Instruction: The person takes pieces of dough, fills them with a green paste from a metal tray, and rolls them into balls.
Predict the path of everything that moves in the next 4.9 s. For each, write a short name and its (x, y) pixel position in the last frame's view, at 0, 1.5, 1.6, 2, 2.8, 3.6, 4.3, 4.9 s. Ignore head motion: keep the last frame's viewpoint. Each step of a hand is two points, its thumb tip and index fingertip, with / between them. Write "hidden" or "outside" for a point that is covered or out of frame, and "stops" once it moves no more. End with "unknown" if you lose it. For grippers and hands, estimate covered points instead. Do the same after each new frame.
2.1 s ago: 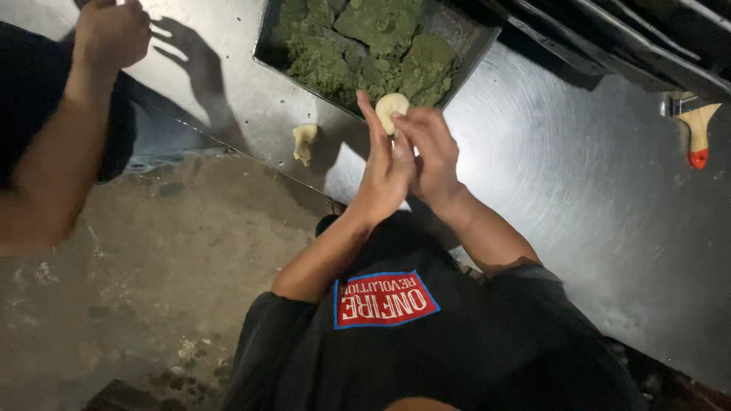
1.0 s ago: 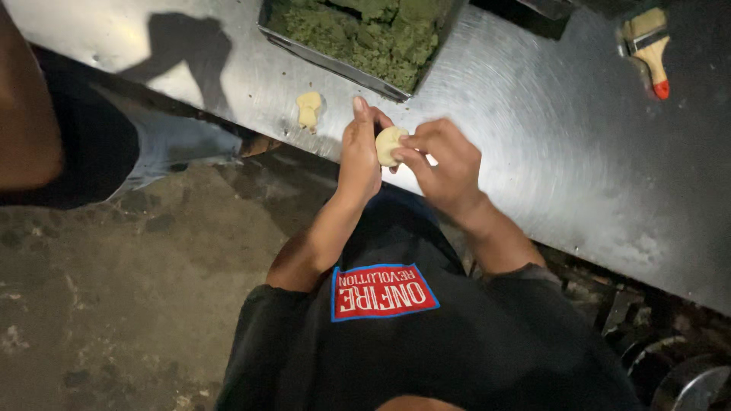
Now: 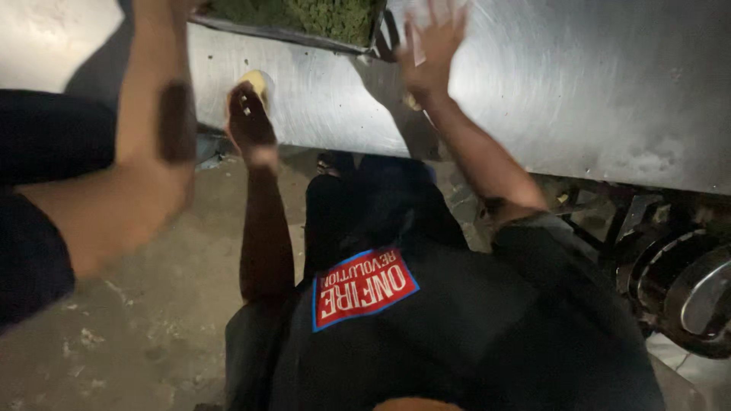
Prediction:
round pale dough ball: (413, 102) outside outside outside hidden hidden hidden hidden
pale dough piece: (255, 85) outside outside (273, 21) (308, 229) (240, 134) (219, 139) (220, 83)
left hand: (252, 93)/(248, 83) outside outside (317, 51)/(315, 38) (332, 106)/(350, 105) (267, 122)/(269, 108) (252, 140)/(259, 126) (238, 71)/(265, 52)
right hand: (403, 43)/outside outside outside (358, 30)/outside (354, 127)/(365, 120) (295, 18)/outside outside (300, 41)/(292, 26)

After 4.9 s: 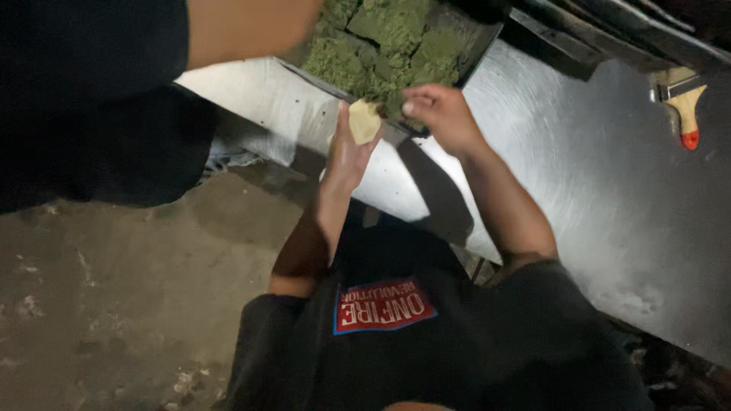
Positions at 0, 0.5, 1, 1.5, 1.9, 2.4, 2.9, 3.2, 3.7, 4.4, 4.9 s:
pale dough piece: (364, 121) (391, 101) (392, 117) (405, 138) (414, 140) (435, 141) (439, 221) (421, 233) (442, 215) (459, 204) (466, 198)
small pale dough piece: (353, 146) (353, 146) (353, 146) (353, 146) (353, 146) (353, 146) (353, 146) (353, 146) (353, 146) (353, 146) (381, 161)
left hand: (341, 109)/(367, 102) (386, 101)/(401, 85) (374, 109)/(404, 98) (404, 132)/(414, 109) (409, 137)/(435, 133) (430, 193)/(419, 136) (421, 200)/(425, 195) (401, 186)/(414, 203) (440, 175)/(449, 204) (339, 134)/(330, 118) (370, 166)/(360, 160)
right hand: (408, 107)/(405, 93) (415, 150)/(396, 119) (395, 150)/(398, 143) (424, 128)/(426, 121) (418, 177)/(415, 162) (432, 170)/(445, 158) (448, 230)/(454, 216) (433, 243)/(445, 228) (455, 225)/(453, 216) (452, 154)/(465, 138) (463, 199)/(474, 200)

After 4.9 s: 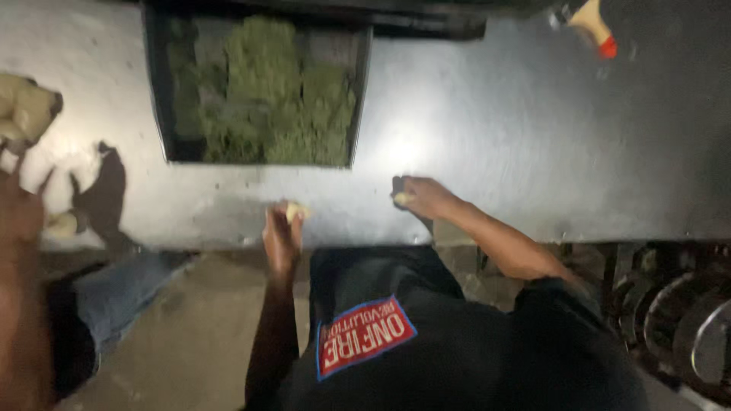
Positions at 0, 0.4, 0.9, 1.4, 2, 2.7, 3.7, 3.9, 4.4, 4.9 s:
small pale dough piece: (296, 211) (300, 200) (303, 182) (261, 229) (278, 192) (272, 207) (257, 189) (247, 195) (251, 181) (245, 178)
left hand: (297, 215)/(286, 213) (305, 210)/(299, 199) (312, 194)/(298, 165) (238, 213)/(260, 211) (262, 194)/(275, 176) (268, 210)/(268, 198) (245, 190)/(252, 178) (231, 197)/(240, 183) (233, 182)/(246, 165) (227, 180)/(241, 163)
right hand: (397, 201)/(410, 196) outside (378, 94)/(359, 69) (271, 242)/(270, 215) (286, 213)/(284, 199) (286, 85)/(284, 83) (290, 114)/(284, 113) (285, 87)/(282, 83) (279, 105)/(272, 92) (291, 96)/(281, 89)

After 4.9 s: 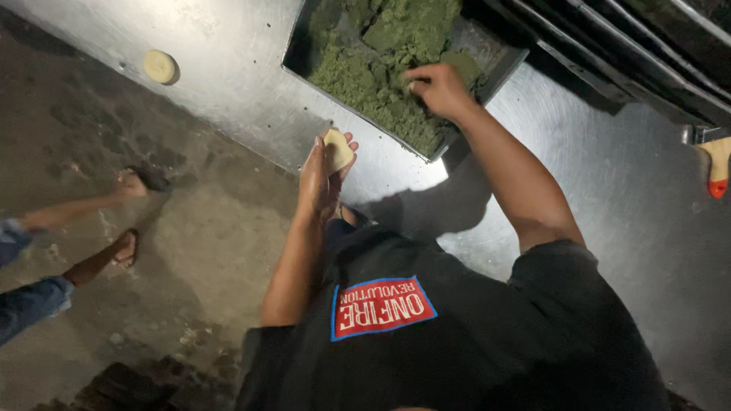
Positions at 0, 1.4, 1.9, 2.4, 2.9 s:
small pale dough piece: (336, 150) (386, 100) (406, 134) (380, 191) (369, 268)
left hand: (316, 140)/(334, 130) (350, 89)/(385, 85) (395, 143)/(391, 101) (364, 189)/(356, 160) (337, 229)/(366, 240)
right hand: (411, 92)/(406, 80) (386, 133)/(385, 122) (405, 149)/(418, 131) (393, 206)/(395, 188) (374, 267)/(383, 263)

